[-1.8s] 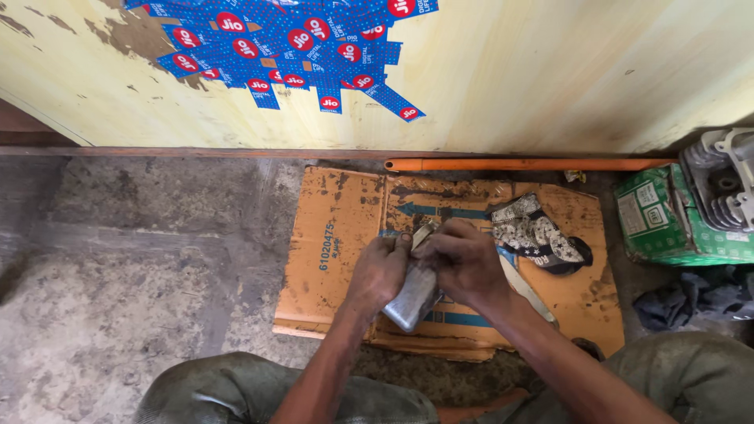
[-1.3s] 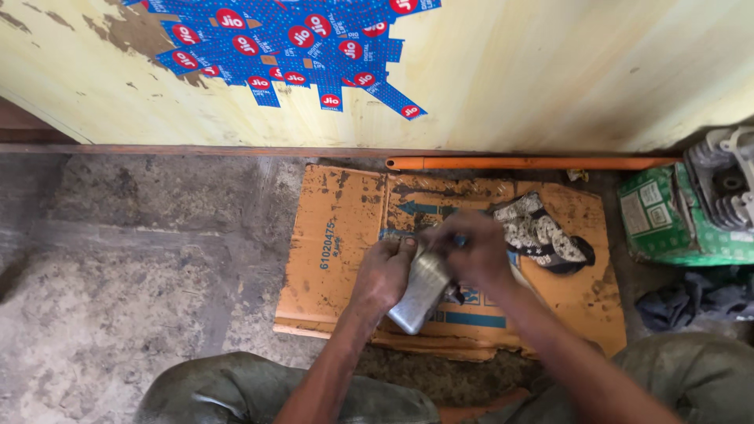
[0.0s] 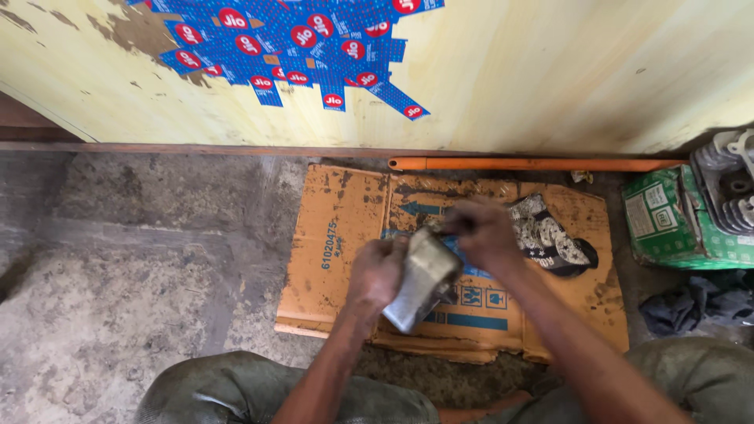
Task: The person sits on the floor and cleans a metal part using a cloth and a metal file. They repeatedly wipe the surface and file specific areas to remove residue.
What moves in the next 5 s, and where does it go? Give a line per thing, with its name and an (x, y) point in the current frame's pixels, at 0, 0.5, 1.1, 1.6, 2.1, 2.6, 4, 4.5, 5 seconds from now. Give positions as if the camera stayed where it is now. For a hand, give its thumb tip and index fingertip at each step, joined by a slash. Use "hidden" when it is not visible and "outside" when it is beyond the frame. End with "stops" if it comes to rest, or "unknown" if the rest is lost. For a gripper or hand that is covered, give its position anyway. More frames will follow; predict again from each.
silver metal engine cover: (421, 280) (400, 274) (409, 292) (417, 291) (411, 291) (415, 290) (387, 286) (414, 289) (342, 269)
dark folded sandpaper strip: (454, 224) (464, 223) hidden hidden hidden hidden (460, 260) (445, 259) (432, 262)
left hand: (401, 238)/(410, 271) (372, 221)/(380, 253) (402, 225)/(400, 271) (404, 229)/(402, 270) (404, 229)/(403, 264) (408, 224)/(397, 261) (421, 226)/(399, 227) (431, 277)/(366, 240) (357, 220)/(333, 222)
right hand: (447, 227)/(451, 232) (450, 220)/(452, 217) (422, 242)/(430, 244) (467, 232)/(461, 231) (430, 237)/(436, 236) (434, 240)/(443, 237) (458, 237)/(457, 236) (444, 239)/(442, 242) (434, 245)/(435, 238)

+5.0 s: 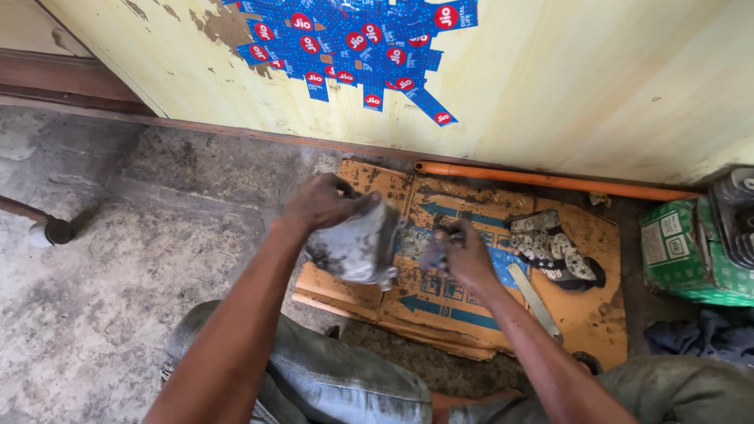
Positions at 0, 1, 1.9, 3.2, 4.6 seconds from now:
silver metal engine cover: (356, 241) (332, 245) (331, 249) stops
dark folded sandpaper strip: (437, 250) (377, 240) (367, 256) (387, 233) (372, 251)
left hand: (375, 199)/(354, 202) (353, 199)/(324, 215) (350, 195)/(324, 203) (348, 200)/(319, 224) (345, 199)/(321, 211)
right hand: (440, 233)/(442, 230) (374, 229)/(381, 233) (372, 231)/(375, 235) (391, 218)/(394, 223) (375, 235)/(380, 236)

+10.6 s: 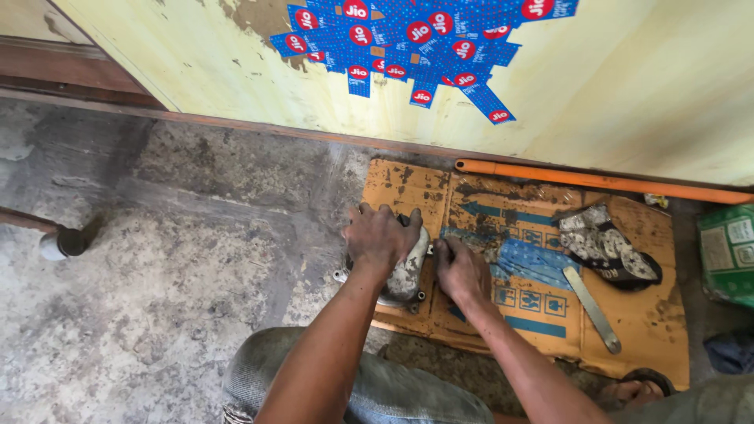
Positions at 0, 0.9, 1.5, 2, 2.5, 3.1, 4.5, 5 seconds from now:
silver metal engine cover: (398, 267) (403, 265) (408, 278) (462, 261) (487, 234) (515, 239) (512, 248) (513, 250)
black and white patterned cloth: (607, 246) (607, 246) (607, 246) (607, 246) (607, 246) (599, 230) (516, 252) (520, 277)
dark folded sandpaper strip: (441, 256) (456, 292) (554, 277) (541, 272) (517, 285) (531, 309) stops
left hand: (419, 209)/(383, 223) (423, 210)/(382, 221) (432, 227)/(395, 201) (469, 203)/(452, 209) (496, 274)/(467, 193) (531, 281)/(496, 206) (517, 291)/(503, 218) (523, 296)/(506, 222)
right hand: (441, 243)/(442, 248) (453, 264)/(452, 264) (549, 254)/(541, 259) (528, 253)/(521, 250) (498, 297)/(494, 281) (612, 248)/(640, 219) (551, 265)/(537, 253) (539, 274)/(522, 265)

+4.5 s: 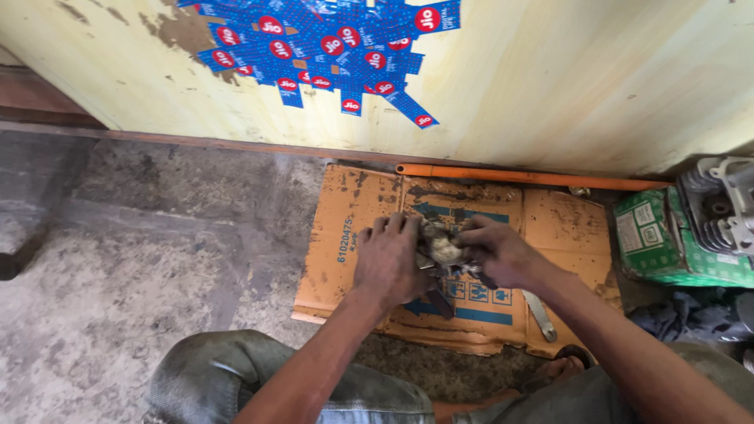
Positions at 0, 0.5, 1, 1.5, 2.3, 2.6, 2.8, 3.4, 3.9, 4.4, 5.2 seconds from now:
silver metal engine cover: (424, 245) (426, 247) (432, 240) (429, 242) (422, 229) (412, 233) (403, 232) (397, 232) (394, 240) (394, 249) (397, 247)
black and white patterned cloth: (448, 251) (451, 274) (449, 266) (510, 262) (477, 219) (461, 262) (511, 226) (522, 246) stops
flat steel hacksaw blade: (538, 313) (538, 313) (538, 313) (538, 313) (538, 313) (538, 313) (538, 313) (537, 316) (494, 268) (484, 223) (460, 226)
left hand: (430, 286)/(416, 218) (436, 290)/(420, 221) (431, 286)/(419, 222) (427, 284)/(417, 216) (426, 266)/(409, 206) (414, 273)/(399, 210) (395, 264)/(386, 204) (404, 268)/(388, 202) (401, 285)/(386, 195) (404, 285)/(384, 205) (410, 275)/(384, 203)
right hand: (466, 260)/(455, 249) (461, 270)/(444, 262) (465, 266)/(437, 259) (511, 259)/(496, 243) (499, 230)/(493, 214) (460, 260)/(451, 246) (519, 235)/(514, 226) (532, 295)/(541, 278) (500, 261)/(497, 214) (467, 222)/(434, 232) (418, 253)/(423, 251)

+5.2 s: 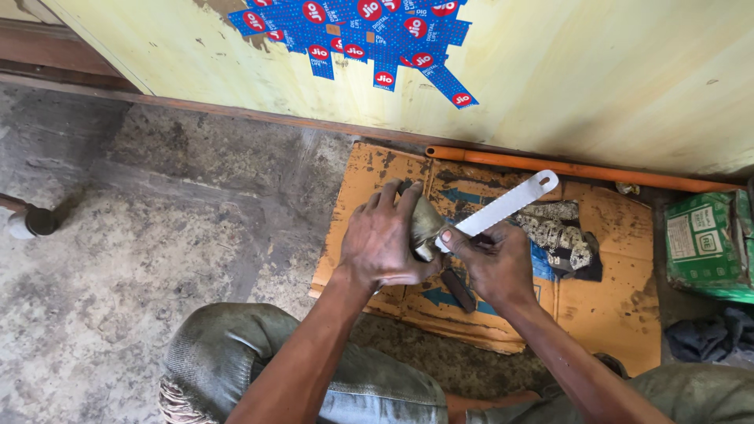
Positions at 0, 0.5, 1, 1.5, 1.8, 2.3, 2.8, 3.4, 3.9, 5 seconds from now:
flat steel hacksaw blade: (497, 211) (483, 214) (498, 212) (489, 219) (489, 220) (505, 216) (514, 200) (528, 188) (497, 207) (494, 212)
left hand: (435, 259)/(412, 180) (424, 264)/(410, 183) (428, 263)/(413, 180) (424, 267)/(414, 183) (427, 264)/(412, 182) (425, 265)/(413, 182) (429, 268)/(414, 185) (430, 267)/(413, 183) (428, 264)/(413, 180) (429, 280)/(435, 195)
right hand: (445, 236)/(450, 235) (432, 244)/(436, 240) (445, 242)/(447, 244) (437, 247)/(438, 243) (437, 246)/(438, 240) (451, 243)/(456, 261) (459, 227)/(461, 229) (474, 217)/(476, 217) (441, 242)/(445, 235) (442, 249)/(445, 247)

